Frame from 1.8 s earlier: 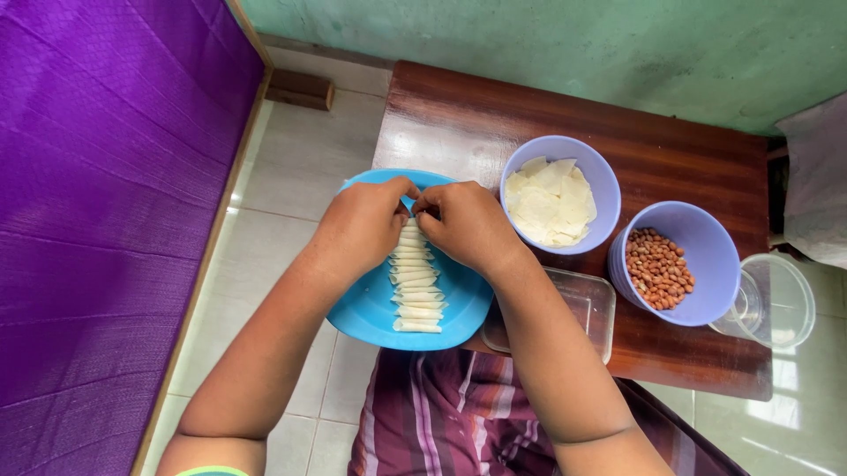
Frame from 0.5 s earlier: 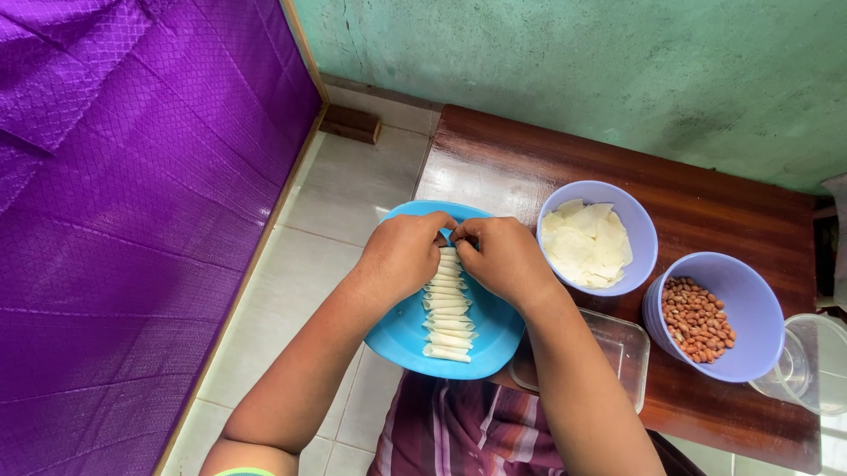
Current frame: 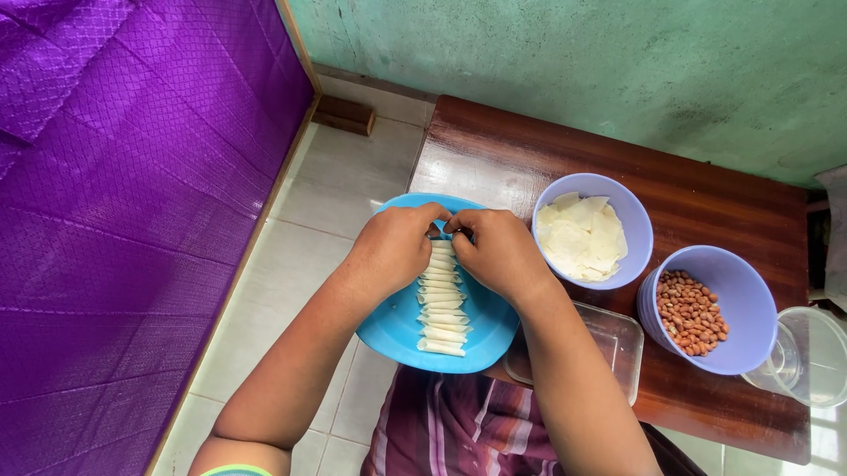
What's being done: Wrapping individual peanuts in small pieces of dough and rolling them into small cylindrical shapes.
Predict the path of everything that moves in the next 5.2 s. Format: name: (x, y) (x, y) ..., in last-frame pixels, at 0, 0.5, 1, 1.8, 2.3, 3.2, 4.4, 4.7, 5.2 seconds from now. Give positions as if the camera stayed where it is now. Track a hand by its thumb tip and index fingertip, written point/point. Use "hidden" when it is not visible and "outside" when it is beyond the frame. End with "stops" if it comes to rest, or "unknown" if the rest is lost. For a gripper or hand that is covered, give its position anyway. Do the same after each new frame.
left hand: (423, 240)/(442, 217) (427, 241)/(442, 218) (428, 245)/(442, 221) (426, 247)/(442, 226) (424, 245)/(439, 225) (424, 252)/(438, 221) outside outside outside
right hand: (463, 238)/(450, 232) (454, 240)/(450, 235) (449, 246)/(449, 239) (448, 248)/(448, 245) (448, 243)/(446, 240) (445, 244)/(440, 247) outside outside outside

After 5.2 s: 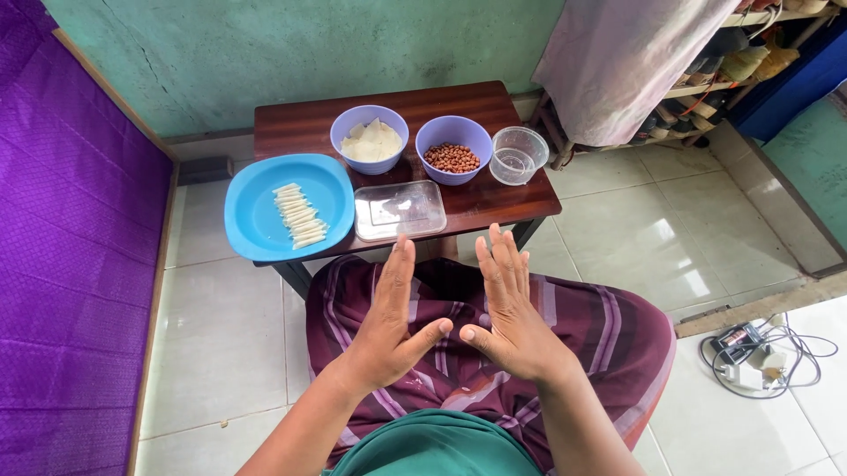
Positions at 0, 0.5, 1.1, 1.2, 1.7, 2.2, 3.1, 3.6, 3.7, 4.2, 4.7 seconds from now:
left hand: (451, 324)/(412, 242) (463, 270)/(429, 196) (447, 188)/(438, 143) (441, 173)/(437, 131) (434, 168)/(436, 148) (431, 168)/(433, 154) (434, 164)/(435, 158) (440, 157)/(436, 145) (443, 157)/(437, 143) (440, 154)/(437, 141) (437, 145)/(437, 134)
right hand: (453, 332)/(476, 237) (472, 276)/(488, 194) (476, 178)/(485, 137) (468, 169)/(472, 128) (449, 153)/(445, 141) (450, 158)/(446, 146) (454, 156)/(450, 160) (450, 154)/(449, 151) (450, 150)/(448, 147) (451, 153)/(449, 146) (450, 143)/(445, 138)

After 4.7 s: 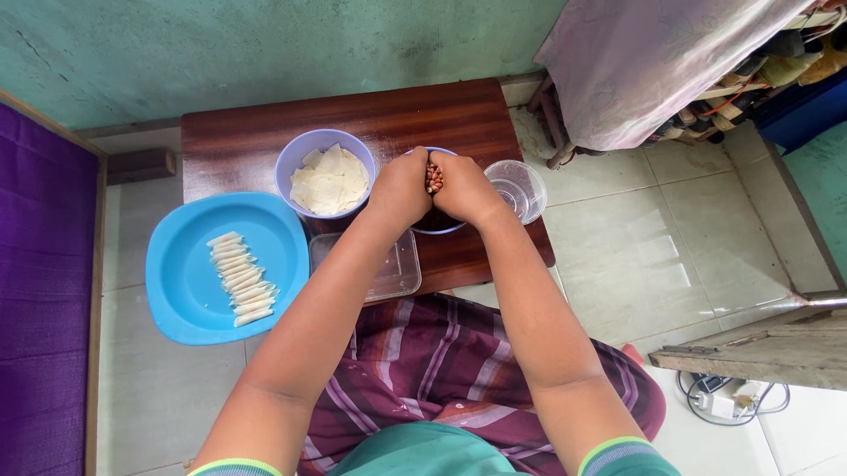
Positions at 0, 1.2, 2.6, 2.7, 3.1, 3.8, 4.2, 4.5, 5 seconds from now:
left hand: (422, 186)/(421, 171) (420, 184)/(419, 172) (416, 182)/(429, 167) (417, 179)/(429, 167) (418, 165)/(431, 165) (422, 188)/(419, 162) (419, 203)/(414, 169) (422, 214)/(419, 181) (422, 207)/(425, 184)
right hand: (437, 190)/(432, 182) (431, 189)/(435, 175) (444, 184)/(435, 172) (444, 184)/(433, 172) (445, 179)/(433, 166) (443, 178)/(436, 170) (439, 183)/(439, 169) (443, 205)/(428, 173) (445, 218)/(435, 184)

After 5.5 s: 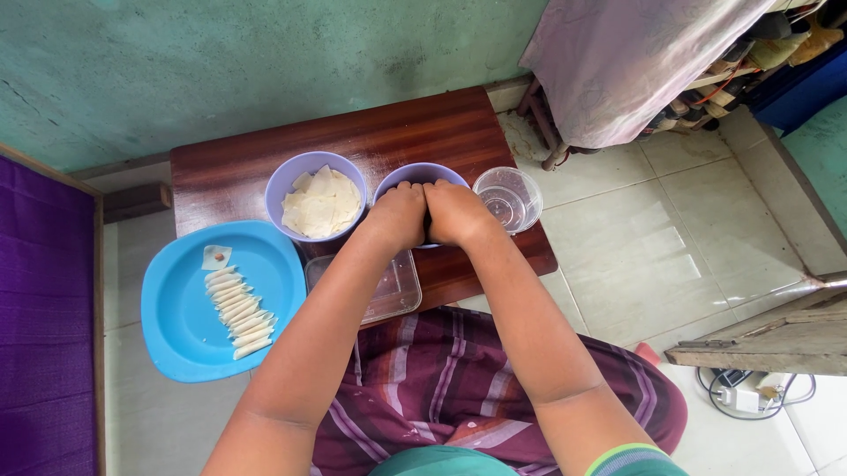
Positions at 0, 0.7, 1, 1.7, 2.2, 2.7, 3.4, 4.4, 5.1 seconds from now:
handful of peanuts: hidden hidden hidden (428, 205) (429, 205) (428, 201) (427, 200) (428, 185) hidden
left hand: (415, 222)/(416, 199) (413, 222)/(413, 206) (415, 221)/(415, 207) (418, 216)/(418, 200) (418, 216)/(418, 195) (415, 216)/(419, 195) (418, 212)/(419, 192) (423, 200)/(419, 187) (327, 199)/(329, 182)
right hand: (441, 220)/(430, 203) (439, 218)/(432, 213) (436, 218)/(432, 214) (436, 214)/(432, 212) (436, 212)/(433, 203) (436, 212)/(432, 200) (435, 212)/(434, 198) (435, 199)/(425, 186) (370, 210)/(364, 199)

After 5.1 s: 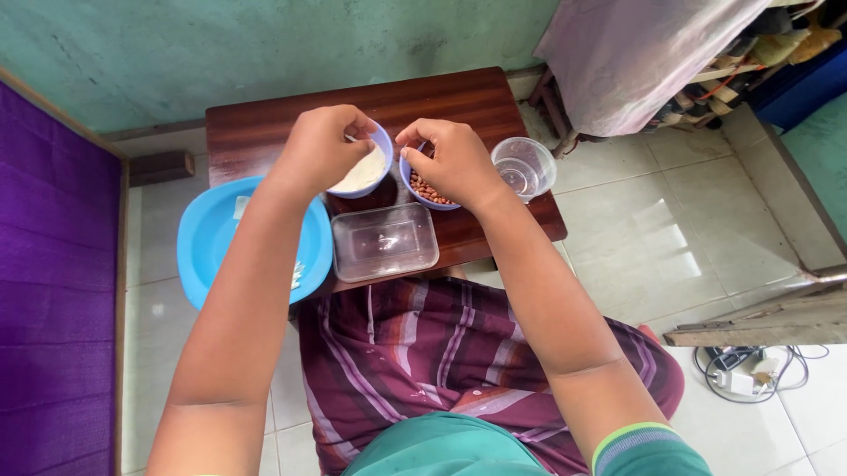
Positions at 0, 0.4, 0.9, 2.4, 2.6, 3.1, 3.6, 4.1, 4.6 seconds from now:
thin dough square: hidden hidden hidden (354, 145) (361, 148) (357, 162) (350, 165) (352, 145) hidden
left hand: (365, 151)/(367, 135) (336, 178)/(345, 166) (337, 173)/(342, 172) (343, 175)/(343, 161) (341, 169)/(344, 167) (348, 169)/(350, 148) (353, 181)/(348, 152) (335, 160)/(341, 138) (348, 170)/(353, 157)
right hand: (408, 159)/(403, 149) (376, 169)/(369, 160) (370, 161)/(365, 150) (373, 150)/(368, 148) (371, 150)/(364, 143) (369, 168)/(364, 145) (361, 171)/(359, 162) (376, 153)/(369, 145) (384, 141)/(379, 135)

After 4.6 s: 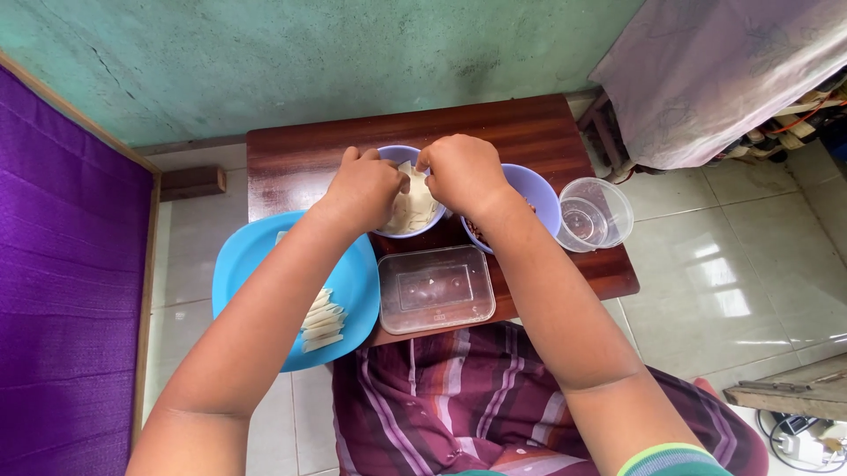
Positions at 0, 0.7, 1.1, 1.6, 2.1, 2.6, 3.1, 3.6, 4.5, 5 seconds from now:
thin dough square: hidden hidden hidden hidden (411, 187) (397, 206) (396, 213) (399, 206) hidden hidden
left hand: (391, 207)/(397, 192) (369, 203)/(370, 195) (382, 192)/(382, 187) (380, 189)/(380, 185) (389, 197)/(387, 192) (393, 204)/(396, 190) (388, 210)/(389, 190) (388, 214)/(392, 195) (369, 182)/(376, 175) (384, 179)/(381, 177)
right hand: (435, 180)/(429, 172) (422, 200)/(417, 199) (432, 187)/(419, 190) (424, 205)/(414, 197) (432, 203)/(431, 193) (414, 210)/(404, 193) (408, 211)/(404, 197) (419, 201)/(414, 196) (435, 193)/(435, 186) (436, 189)/(435, 183)

